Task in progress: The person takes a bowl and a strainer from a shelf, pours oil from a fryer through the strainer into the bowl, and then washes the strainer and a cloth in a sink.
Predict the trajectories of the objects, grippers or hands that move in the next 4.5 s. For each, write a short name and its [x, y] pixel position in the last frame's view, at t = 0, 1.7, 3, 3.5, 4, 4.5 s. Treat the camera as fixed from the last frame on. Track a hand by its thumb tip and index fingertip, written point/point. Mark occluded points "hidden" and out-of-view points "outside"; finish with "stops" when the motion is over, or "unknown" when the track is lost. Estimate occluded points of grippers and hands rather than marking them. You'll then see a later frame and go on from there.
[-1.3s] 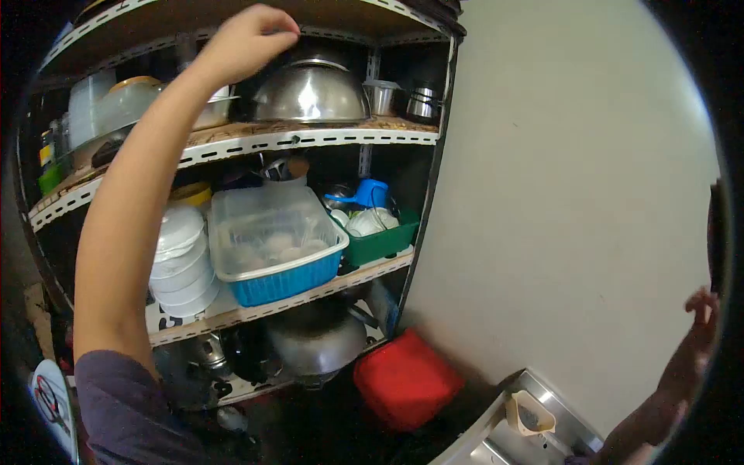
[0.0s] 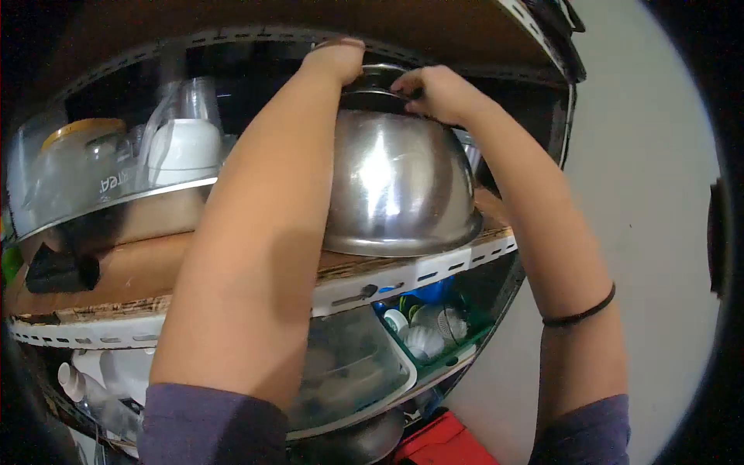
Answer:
round metal mesh strainer: [375, 84] hidden outside outside outside hidden
large stainless steel bowl: [389, 184] [389, 184] [389, 184] [389, 184] [389, 184] [402, 174]

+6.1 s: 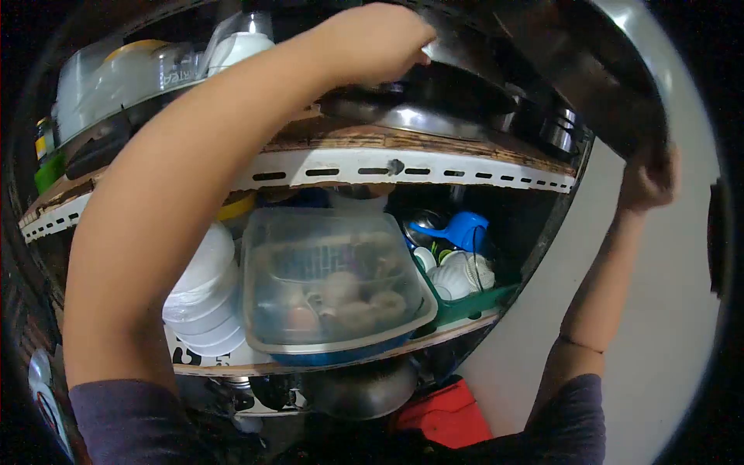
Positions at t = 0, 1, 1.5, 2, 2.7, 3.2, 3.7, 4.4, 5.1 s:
large stainless steel bowl: [587, 70] hidden hidden [398, 79] [466, 119] hidden hidden hidden hidden

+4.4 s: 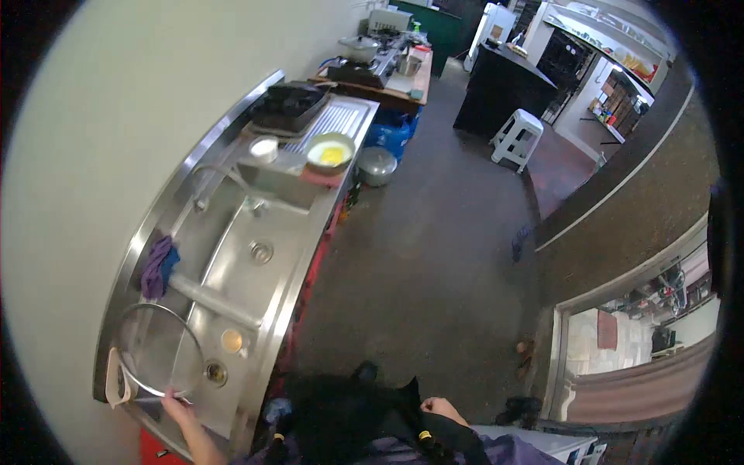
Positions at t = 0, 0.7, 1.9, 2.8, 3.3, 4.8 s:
round metal mesh strainer: [160, 351] [443, 162] [469, 77] [457, 48] [448, 33] [424, 17]
left hand: [170, 386]/[169, 384] [435, 167]/[439, 169] [472, 78]/[475, 80] [460, 47]/[456, 48] [451, 32]/[448, 32] [424, 22]/[422, 23]
right hand: [421, 408]/[423, 408] [482, 259]/[480, 260] [506, 133]/[505, 135] [473, 70]/[472, 71] [456, 35]/[454, 35] [427, 14]/[426, 13]

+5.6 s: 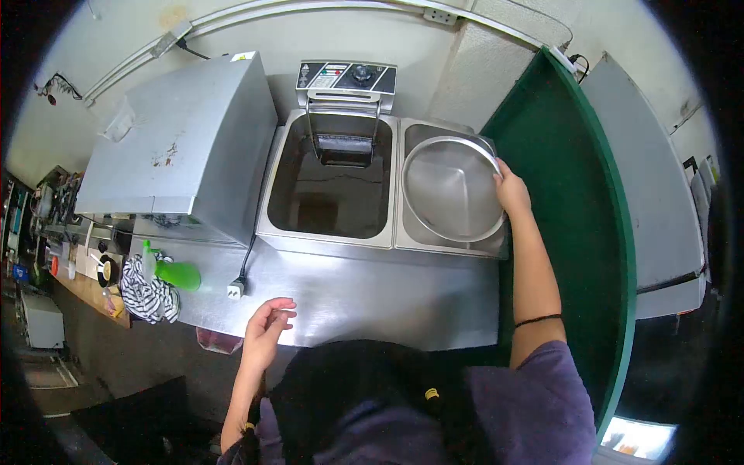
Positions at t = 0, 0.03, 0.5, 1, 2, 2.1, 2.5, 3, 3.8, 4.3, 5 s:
round metal mesh strainer: [453, 189] [453, 190] [454, 193] [456, 210] stops
fryer control unit with heating element and cord: [346, 78] [346, 78] [346, 78] [346, 78] [344, 80] [344, 79] [344, 81] [340, 84] [342, 102] [340, 107] [331, 111]
steel fryer oil tank: [331, 177] [331, 177] [331, 177] [331, 177] [331, 177] [330, 176] [340, 180] [343, 187] [352, 208] stops
left hand: [286, 316]/[290, 302] [286, 315]/[290, 301] [293, 304]/[298, 291] [281, 270]/[283, 255] [270, 251]/[262, 235] [272, 250]/[264, 234] [273, 254]/[265, 236] [271, 256]/[264, 240] [286, 263]/[281, 249] [286, 266]/[284, 253] [294, 265]/[298, 256]
right hand: [498, 176]/[500, 160] [497, 176]/[499, 161] [493, 183]/[499, 169] [431, 129]/[435, 116] [398, 82]/[393, 101] [398, 81]/[395, 100] [398, 80]/[396, 102] [391, 82]/[397, 107] [374, 93]/[372, 106] [373, 100]/[369, 103] [364, 89]/[353, 89]

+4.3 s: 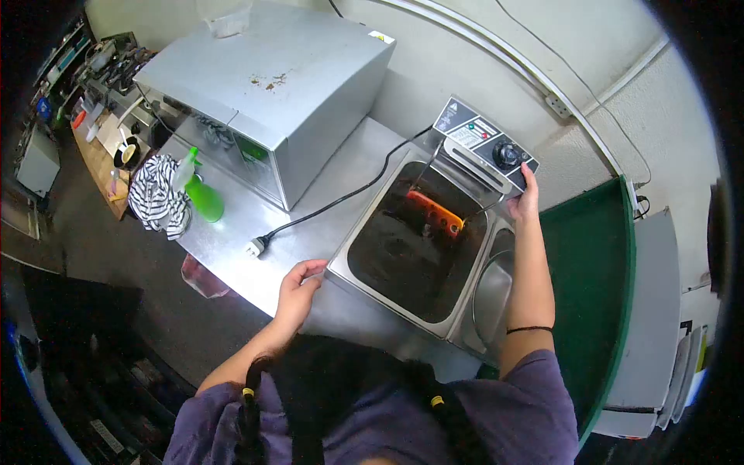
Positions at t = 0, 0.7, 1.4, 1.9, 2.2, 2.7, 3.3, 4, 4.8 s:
fryer control unit with heating element and cord: [485, 142] [480, 143] [377, 179] [357, 174] [353, 175] [347, 177] stops
left hand: [318, 282]/[323, 263] [329, 289]/[338, 277] [336, 287]/[340, 277] [343, 285]/[345, 275] [345, 283]/[346, 276] [341, 283]/[341, 273] [341, 281]/[341, 272] [341, 284]/[339, 272] [348, 280]/[341, 263]
right hand: [523, 165]/[513, 161] [534, 153]/[519, 140] [412, 139]/[389, 128] [382, 134]/[373, 140] [374, 136]/[365, 142] [418, 143]/[418, 148] [409, 147]/[413, 154] [406, 147]/[412, 155] [401, 146]/[403, 153]

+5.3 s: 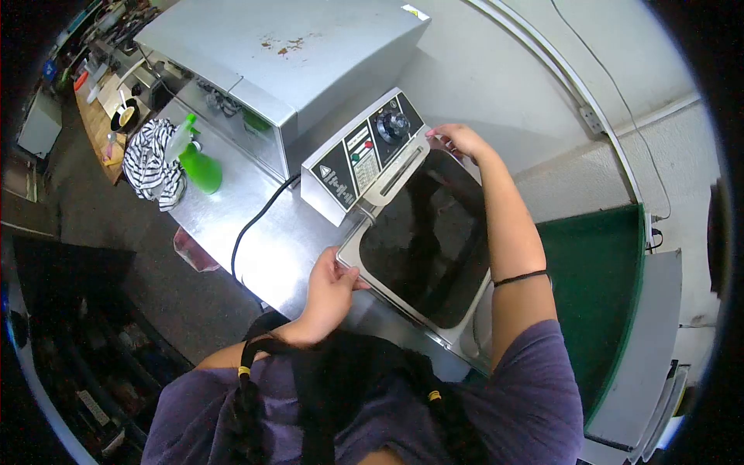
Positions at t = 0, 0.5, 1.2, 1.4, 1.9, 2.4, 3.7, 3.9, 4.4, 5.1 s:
fryer control unit with heating element and cord: [366, 151] [368, 148] [378, 127] [381, 116] [386, 100] [414, 39] [563, 81] [563, 83] [567, 101] [614, 161]
steel fryer oil tank: [424, 238] [423, 231] [434, 239] [455, 238] [473, 227] [567, 292] [548, 358] [538, 357] [517, 360] [529, 380]
left hand: [356, 269]/[349, 251] [352, 267]/[345, 249] [338, 251]/[345, 255] [339, 246]/[347, 249] [338, 239]/[345, 241] [336, 219]/[348, 220] [508, 113]/[498, 133] [515, 114]/[500, 130] [547, 143]/[523, 154] [653, 233]/[621, 233]
right hand: [438, 129]/[433, 137] [440, 135]/[434, 138] [421, 138]/[433, 126] [426, 131]/[433, 122] [433, 119]/[431, 112] [476, 96]/[468, 84] [571, 148]/[556, 140] [569, 147]/[555, 151] [572, 157]/[557, 157] [600, 184]/[583, 169]

